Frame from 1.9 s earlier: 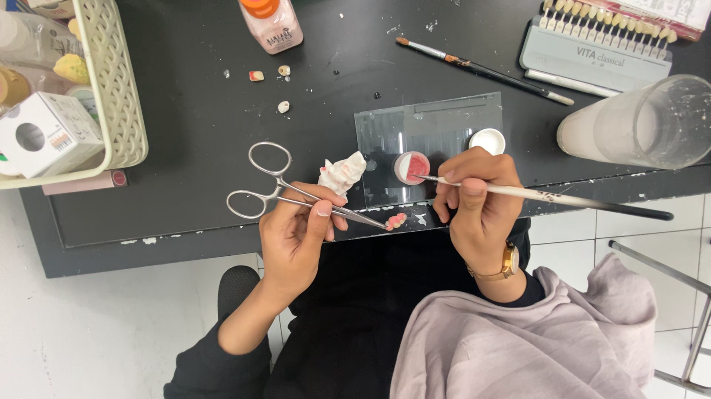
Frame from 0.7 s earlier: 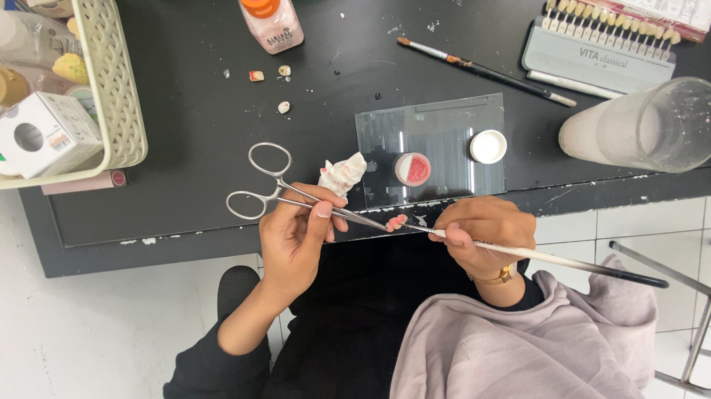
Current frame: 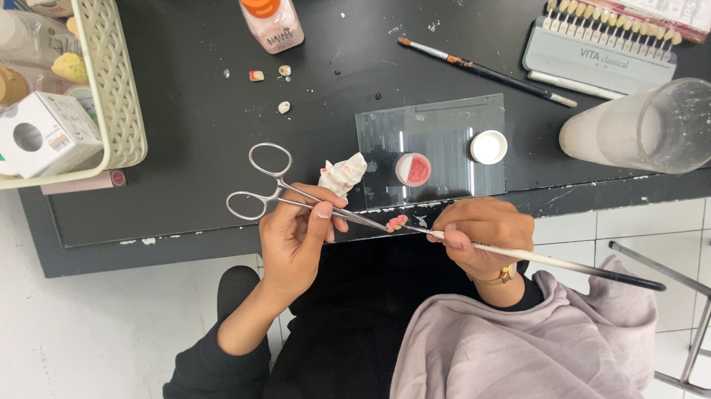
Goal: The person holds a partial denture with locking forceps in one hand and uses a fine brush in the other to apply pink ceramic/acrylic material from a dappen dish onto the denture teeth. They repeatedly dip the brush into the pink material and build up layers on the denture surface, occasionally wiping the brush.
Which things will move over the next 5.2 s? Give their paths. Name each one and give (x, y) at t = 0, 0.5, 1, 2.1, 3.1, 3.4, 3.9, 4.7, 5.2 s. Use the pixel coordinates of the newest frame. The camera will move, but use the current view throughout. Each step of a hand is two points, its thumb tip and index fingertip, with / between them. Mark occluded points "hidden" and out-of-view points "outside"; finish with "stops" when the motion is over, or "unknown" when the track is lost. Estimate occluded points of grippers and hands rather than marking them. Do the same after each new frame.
white-handled fine brush: (533, 257) (534, 257) (544, 265) (534, 277) (528, 240) (563, 213) (530, 190) (543, 154) (535, 143)
right hand: (448, 229)/(451, 228) (448, 231)/(447, 228) (491, 254)/(475, 230) (465, 261)/(460, 235) (497, 238)/(504, 209) (506, 204)/(508, 181) (436, 173)/(448, 165) (450, 163)/(452, 162) (447, 157)/(449, 162)

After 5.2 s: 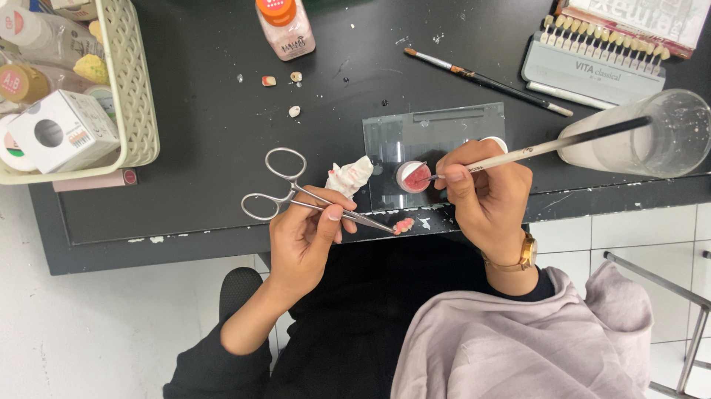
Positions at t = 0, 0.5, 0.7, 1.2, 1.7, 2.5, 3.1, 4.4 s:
white-handled fine brush: (533, 151) (535, 143) (555, 150) (540, 257) (536, 260) (540, 261) (542, 263) (536, 266)
right hand: (449, 163)/(450, 168) (455, 159)/(452, 165) (476, 166)/(468, 168) (452, 242)/(457, 227) (441, 239)/(444, 232) (447, 238)/(446, 233) (452, 235)/(450, 232) (441, 242)/(439, 237)

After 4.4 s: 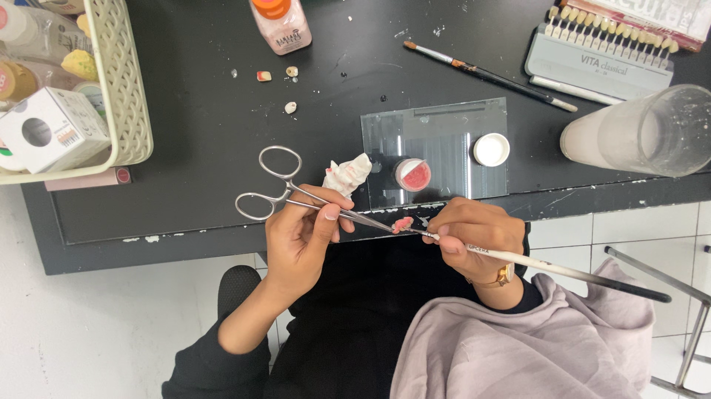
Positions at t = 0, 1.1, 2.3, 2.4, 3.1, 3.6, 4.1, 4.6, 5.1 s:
white-handled fine brush: (537, 264) (543, 267) (544, 268) (544, 268) (557, 253) (549, 224) (553, 220) (561, 221) (556, 209)
right hand: (441, 240)/(439, 234) (452, 241)/(447, 233) (455, 241)/(452, 228) (452, 240)/(448, 230) (469, 227)/(481, 213) (466, 185)/(501, 186) (470, 183)/(510, 188) (486, 181)/(526, 190) (476, 179)/(516, 182)

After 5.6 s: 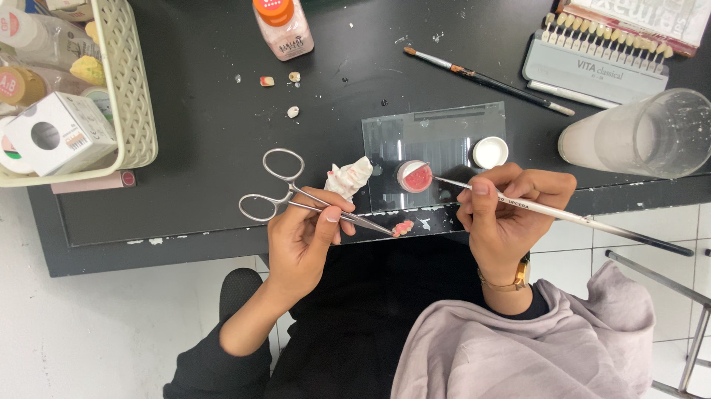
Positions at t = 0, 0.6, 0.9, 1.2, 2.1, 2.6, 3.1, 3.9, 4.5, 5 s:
white-handled fine brush: (561, 214) (558, 212) (559, 212) (562, 216) (547, 218) (539, 215) (552, 218) (547, 217) (550, 222) (549, 223)
right hand: (481, 180)/(518, 189) (486, 177)/(520, 185) (484, 174)/(515, 183) (492, 176)/(522, 186) (477, 180)/(507, 184) (464, 178)/(493, 181) (478, 178)/(508, 186) (475, 177)/(504, 185) (484, 177)/(512, 188) (484, 175)/(509, 188)

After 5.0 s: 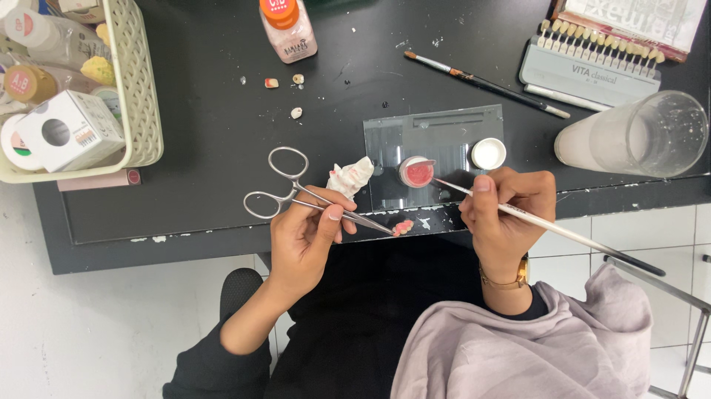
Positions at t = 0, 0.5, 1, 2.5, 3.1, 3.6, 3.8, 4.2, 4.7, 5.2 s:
pink partial denture: (402, 227) (402, 226) (401, 235) (401, 233) (398, 253) (396, 249) stops
white-handled fine brush: (547, 225) (500, 221) (435, 230) (684, 162) (419, 222) (399, 225) (398, 226) (415, 230) (429, 232) (425, 222)
left hand: (334, 208)/(347, 208) (335, 207)/(347, 208) (328, 210)/(340, 211) (329, 207)/(344, 208) (322, 216)/(335, 219) (321, 213)/(334, 216) stops
right hand: (482, 178)/(507, 190) (463, 193)/(493, 192) (419, 227)/(429, 223) outside/(694, 213) (408, 225)/(420, 217) (389, 235)/(405, 221) (388, 236)/(404, 224) (415, 221)/(426, 230) (423, 219)/(442, 234) (430, 224)/(449, 213)

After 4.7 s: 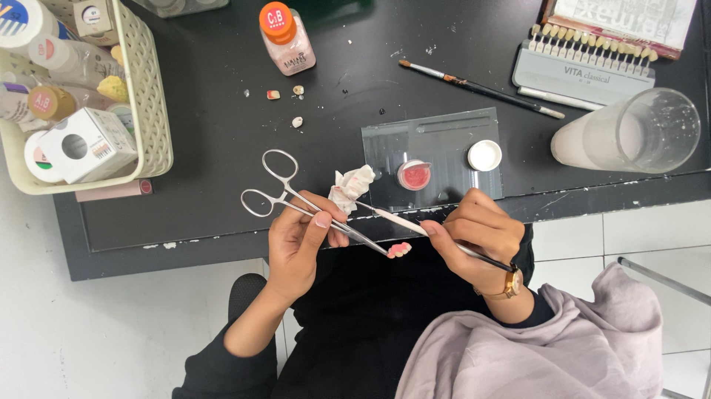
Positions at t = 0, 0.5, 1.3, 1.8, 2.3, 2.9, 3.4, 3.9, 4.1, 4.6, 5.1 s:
pink partial denture: (399, 249) (400, 248) (396, 231) stops
white-handled fine brush: (432, 235) (428, 225) (491, 274) stops
right hand: (425, 222)/(445, 236) (433, 227)/(451, 216) (429, 249)/(456, 252) stops

